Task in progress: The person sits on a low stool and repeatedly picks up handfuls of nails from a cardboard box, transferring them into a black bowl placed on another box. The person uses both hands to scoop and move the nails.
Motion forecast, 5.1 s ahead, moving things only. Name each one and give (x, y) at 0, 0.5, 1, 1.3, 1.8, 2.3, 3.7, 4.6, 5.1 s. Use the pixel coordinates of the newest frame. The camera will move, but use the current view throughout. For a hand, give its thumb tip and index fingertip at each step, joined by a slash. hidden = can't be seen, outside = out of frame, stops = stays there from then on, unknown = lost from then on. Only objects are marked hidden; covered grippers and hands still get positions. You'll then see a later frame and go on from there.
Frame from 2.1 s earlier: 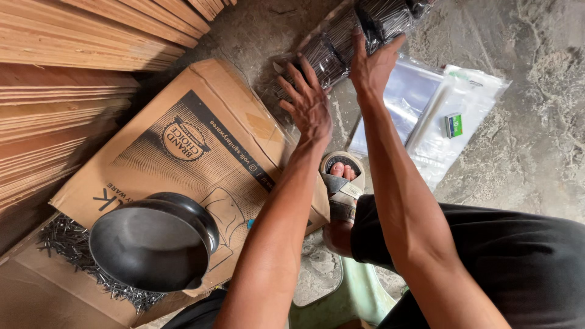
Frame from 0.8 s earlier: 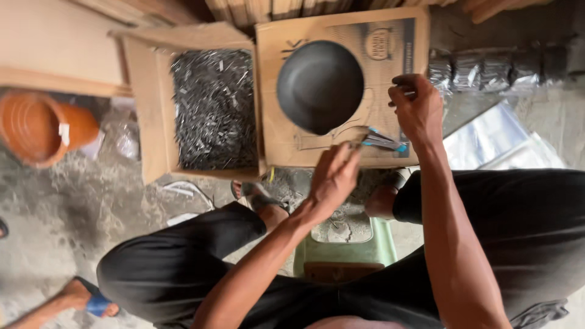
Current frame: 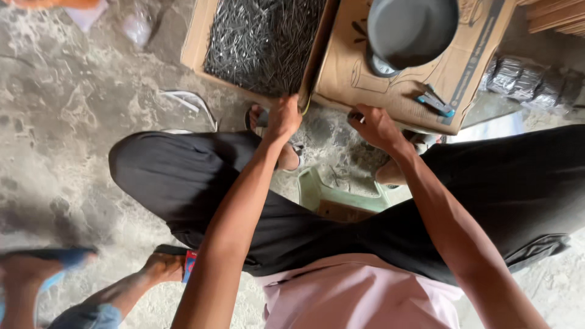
handful of steel nails: hidden hidden hidden hidden (273, 68) (339, 61) (414, 21) stops
handful of steel nails: hidden hidden hidden hidden hidden hidden hidden (252, 52) (294, 62)
left hand: (296, 109)/(298, 105) (283, 91)/(288, 90) (286, 70)/(286, 49) (295, 83)/(291, 76) (277, 68)/(274, 62) (344, 67)/(341, 66) (252, 76)/(249, 50) (254, 60)/(259, 48) (298, 60)/(302, 53)
right hand: (351, 119)/(350, 110) (351, 115)/(352, 112) (332, 104)/(332, 102) (328, 102)/(327, 99) (328, 103)/(324, 99) (354, 48)/(339, 63) (326, 89)/(323, 87) (332, 87)/(329, 81) (332, 63)/(337, 49)

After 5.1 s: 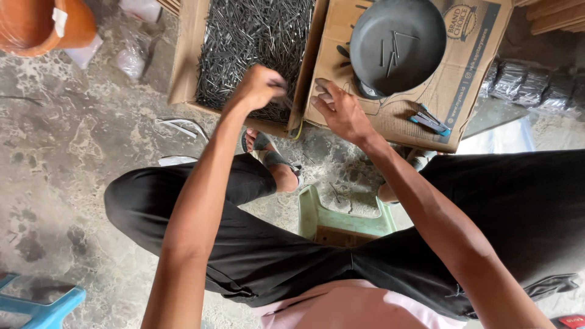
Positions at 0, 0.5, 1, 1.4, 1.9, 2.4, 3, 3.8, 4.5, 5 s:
handful of steel nails: (282, 93) (329, 86) (384, 57) (391, 45) (391, 45) (391, 45) (391, 45) hidden hidden hidden
handful of steel nails: hidden hidden hidden hidden hidden hidden (265, 86) (369, 71) (374, 45) hidden
left hand: (284, 93)/(287, 86) (329, 78)/(330, 60) (306, 41)/(305, 26) (270, 95)/(272, 87) (297, 75)/(286, 61) (295, 92)/(288, 91) (271, 95)/(269, 96) (329, 61)/(329, 43) (265, 109)/(274, 95) (289, 103)/(289, 97)
right hand: (312, 100)/(317, 85) (330, 82)/(320, 85) (390, 52)/(377, 52) (355, 68)/(355, 57) (324, 112)/(317, 105) (324, 107)/(322, 103) (320, 122)/(317, 116) (373, 61)/(361, 58) (361, 66)/(355, 59) (337, 93)/(331, 88)

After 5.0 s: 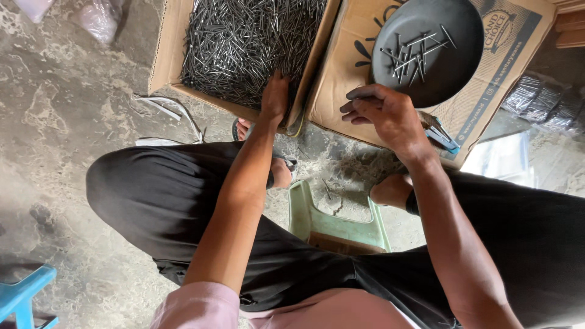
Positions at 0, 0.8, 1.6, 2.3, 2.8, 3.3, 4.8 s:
handful of steel nails: hidden (272, 80) (335, 62) (407, 72) hidden hidden hidden
handful of steel nails: hidden hidden hidden hidden hidden (269, 87) (406, 71)
left hand: (287, 89)/(288, 82) (282, 87)/(280, 85) (330, 69)/(340, 74) (286, 88)/(284, 70) (280, 101)/(281, 85) (277, 99)/(273, 90) (287, 62)/(292, 49)
right hand: (355, 104)/(348, 95) (356, 104)/(350, 98) (367, 91)/(364, 80) (419, 79)/(389, 76) (374, 79)/(350, 92) (372, 82)/(353, 96) (406, 79)/(388, 75)

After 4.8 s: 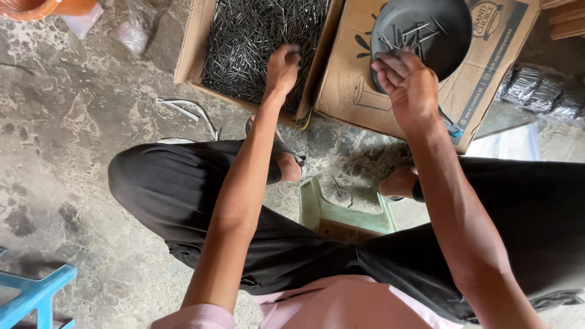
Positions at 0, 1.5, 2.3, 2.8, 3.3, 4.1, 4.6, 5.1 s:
handful of steel nails: hidden (281, 66) (338, 43) (383, 73) (401, 48) (393, 39) hidden hidden
handful of steel nails: hidden hidden hidden hidden hidden hidden (286, 75) (282, 63)
left hand: (295, 58)/(299, 48) (290, 76)/(289, 69) (333, 56)/(334, 56) (377, 89)/(379, 74) (294, 72)/(297, 63) (306, 85)/(299, 69) (296, 79)/(295, 80) (280, 64)/(280, 62)
right hand: (399, 53)/(383, 52) (341, 94)/(333, 92) (345, 68)/(341, 70) (390, 60)/(376, 62) (418, 56)/(411, 58) (328, 101)/(323, 94) (337, 92)/(332, 87) (335, 96)/(331, 92)

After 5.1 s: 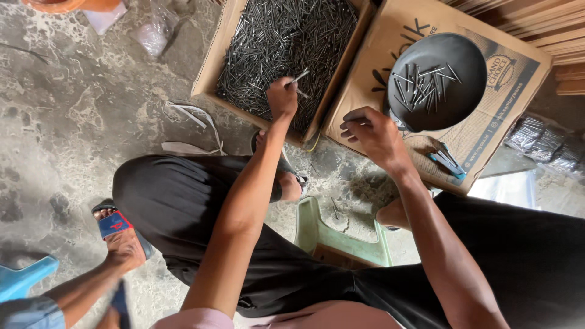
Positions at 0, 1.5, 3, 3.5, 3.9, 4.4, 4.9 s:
handful of steel nails: (298, 82) (415, 85) hidden hidden hidden hidden hidden
handful of steel nails: hidden (307, 87) (404, 99) (415, 91) hidden hidden hidden
left hand: (296, 83)/(296, 80) (320, 94)/(316, 87) (399, 114)/(403, 106) (306, 97)/(307, 90) (298, 121)/(297, 113) (312, 96)/(312, 81) (318, 89)/(323, 83)
right hand: (349, 126)/(346, 120) (397, 101)/(392, 96) (421, 93)/(405, 99) (461, 98)/(431, 93) (380, 118)/(374, 112) (375, 126)/(368, 120) (368, 124)/(362, 121)

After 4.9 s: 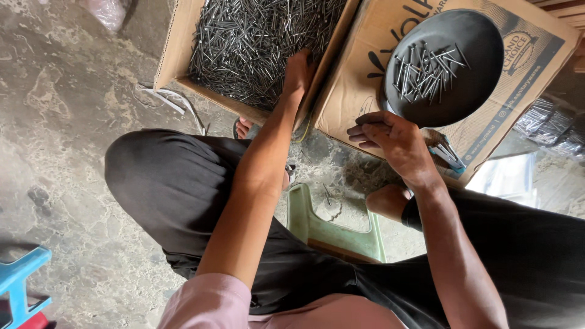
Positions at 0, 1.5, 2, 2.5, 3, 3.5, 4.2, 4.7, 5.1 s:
handful of steel nails: (306, 57) (429, 85) (414, 84) hidden hidden hidden hidden hidden hidden
handful of steel nails: hidden hidden hidden (304, 61) (293, 50) (416, 95) (419, 80) hidden hidden
left hand: (309, 66)/(315, 59) (362, 44)/(366, 33) (308, 49)/(310, 52) (315, 63)/(318, 70) (297, 45)/(300, 43) (403, 109)/(414, 106) (303, 63)/(308, 59) (311, 48)/(319, 48) (317, 64)/(319, 62)
right hand: (364, 127)/(358, 122) (456, 90)/(422, 83) (387, 117)/(377, 106) (374, 118)/(363, 108) (376, 120)/(367, 112) (439, 88)/(398, 81) (430, 95)/(415, 90) (362, 130)/(358, 124) (359, 130)/(355, 124)

